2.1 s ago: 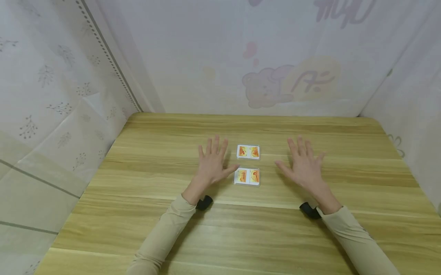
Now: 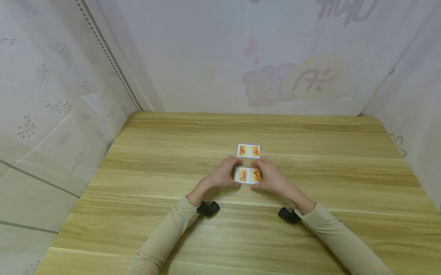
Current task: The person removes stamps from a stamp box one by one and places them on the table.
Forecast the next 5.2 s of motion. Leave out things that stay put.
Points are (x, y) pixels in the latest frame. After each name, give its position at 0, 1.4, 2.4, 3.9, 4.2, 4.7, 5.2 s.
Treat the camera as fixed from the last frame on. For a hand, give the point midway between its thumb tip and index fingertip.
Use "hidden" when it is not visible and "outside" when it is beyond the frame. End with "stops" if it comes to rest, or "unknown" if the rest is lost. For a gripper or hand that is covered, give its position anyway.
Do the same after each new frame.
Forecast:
clear plastic box lid: (247, 175) (247, 174) (251, 173) (274, 171) (279, 171) (285, 170) (291, 170)
right hand: (247, 178) (246, 178) (253, 175) (275, 173) (279, 172) (286, 173) (292, 172)

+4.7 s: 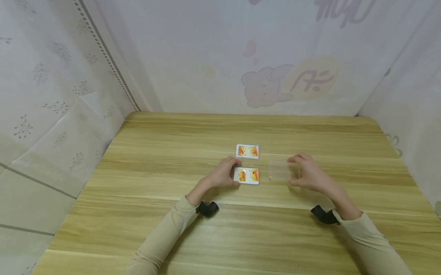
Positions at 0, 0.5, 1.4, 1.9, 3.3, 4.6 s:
clear plastic box lid: (284, 170) (290, 170) (299, 172) (306, 176) (317, 179) (317, 179)
right hand: (284, 172) (290, 172) (300, 175) (306, 177) (318, 182) (311, 177)

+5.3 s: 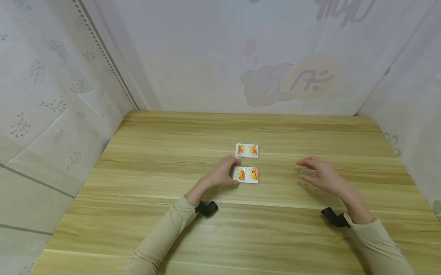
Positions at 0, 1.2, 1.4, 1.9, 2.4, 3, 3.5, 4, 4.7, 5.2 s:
right hand: (294, 171) (265, 170) (261, 171) (252, 172) stops

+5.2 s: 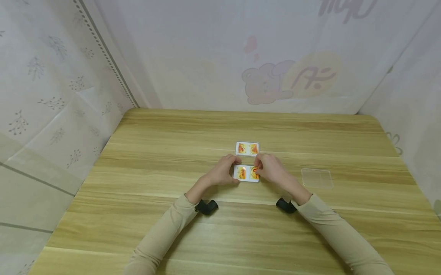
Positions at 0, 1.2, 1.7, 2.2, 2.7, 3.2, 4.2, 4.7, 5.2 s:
orange and yellow stamp: (254, 173) (256, 172) (260, 173) (266, 173) (272, 173) (281, 172) (289, 174) stops
right hand: (251, 171) (253, 167) (257, 168) (263, 168) (269, 168) (278, 167) (286, 169) stops

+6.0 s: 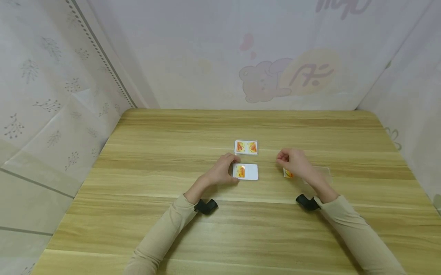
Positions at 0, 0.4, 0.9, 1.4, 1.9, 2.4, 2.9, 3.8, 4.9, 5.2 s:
orange and yellow stamp: (241, 171) (241, 171) (241, 171) (241, 171) (241, 171) (241, 171) (242, 172) (241, 172) (251, 169) (254, 168)
right hand: (273, 162) (268, 162) (258, 161) (251, 164) (242, 167) (237, 169) (236, 169) (238, 169) (248, 164) (251, 164)

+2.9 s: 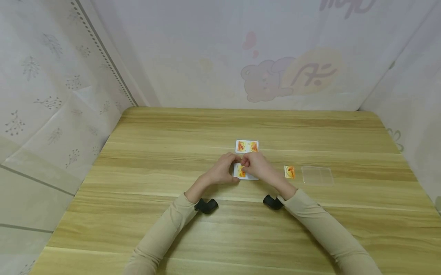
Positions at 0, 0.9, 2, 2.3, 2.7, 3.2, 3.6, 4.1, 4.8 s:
orange and yellow stamp: (243, 172) (242, 171) (252, 169) (255, 168) (260, 168) (265, 167) (270, 168) (273, 169) (274, 171)
right hand: (237, 169) (239, 168) (249, 164) (252, 164) (257, 163) (262, 162) (268, 163) (270, 164) (271, 166)

